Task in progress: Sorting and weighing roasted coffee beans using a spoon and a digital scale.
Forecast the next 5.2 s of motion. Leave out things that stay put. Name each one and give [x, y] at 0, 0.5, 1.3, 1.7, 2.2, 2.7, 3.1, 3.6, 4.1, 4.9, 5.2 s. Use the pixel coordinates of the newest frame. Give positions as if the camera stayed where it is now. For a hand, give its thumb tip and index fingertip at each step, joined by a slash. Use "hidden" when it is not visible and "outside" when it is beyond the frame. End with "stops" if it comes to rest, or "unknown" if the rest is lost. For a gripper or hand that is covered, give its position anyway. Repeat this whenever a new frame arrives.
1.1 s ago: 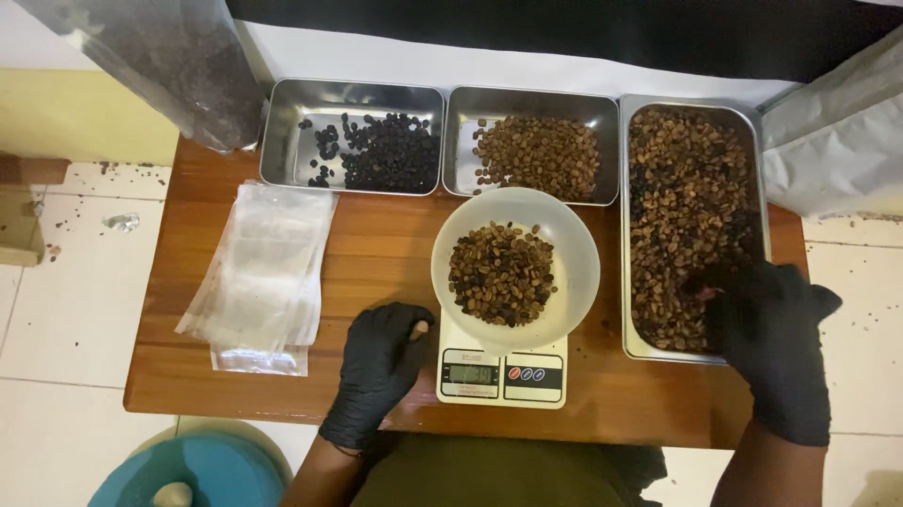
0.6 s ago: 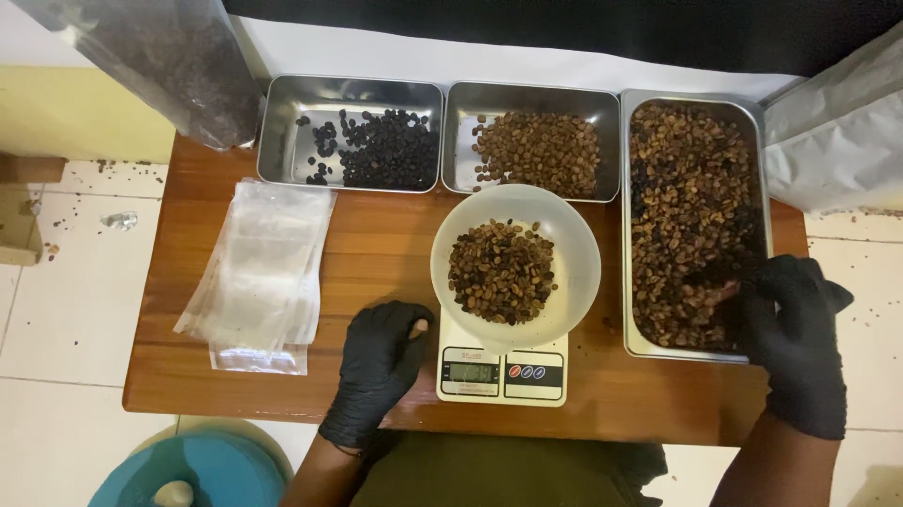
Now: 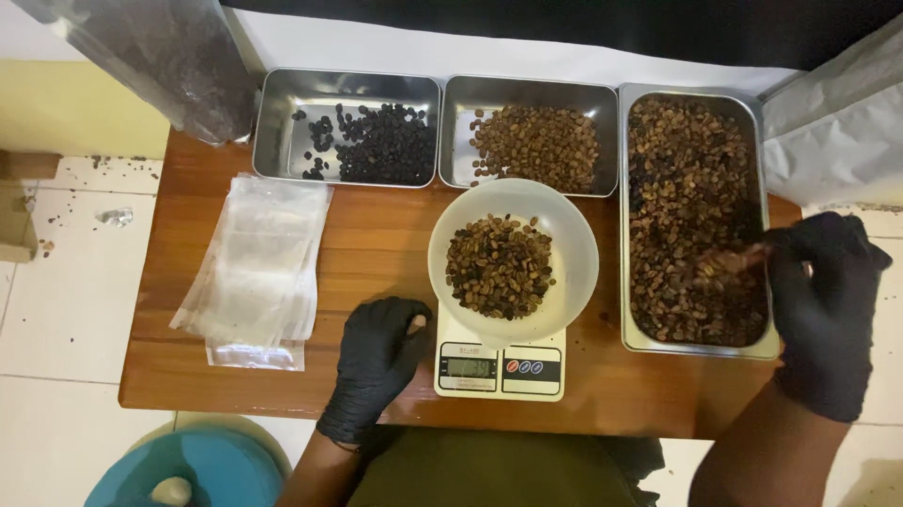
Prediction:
red plastic spoon: [738, 261] [686, 213] [708, 288] [716, 290] [736, 262] [671, 220] [730, 275] [692, 298] [752, 283] [807, 266] [811, 311]
right hand: [775, 257]/[764, 261] [728, 230]/[720, 217] [716, 297]/[721, 293] [721, 292]/[734, 304] [755, 256]/[749, 262] [717, 232]/[711, 228] [770, 284]/[769, 279] [701, 313]/[724, 321] [789, 288]/[771, 288] [851, 293]/[832, 290] [815, 321]/[799, 357]

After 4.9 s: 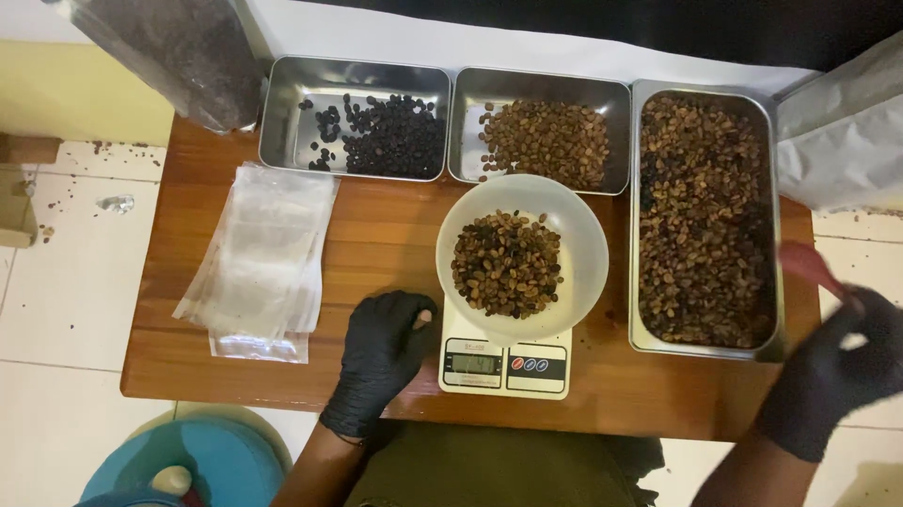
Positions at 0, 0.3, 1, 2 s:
red plastic spoon: [817, 272] [818, 317] [803, 311] [795, 305]
right hand: [862, 300]/[841, 297] [822, 327]/[804, 363] [814, 317]/[803, 364] [799, 307]/[785, 338]

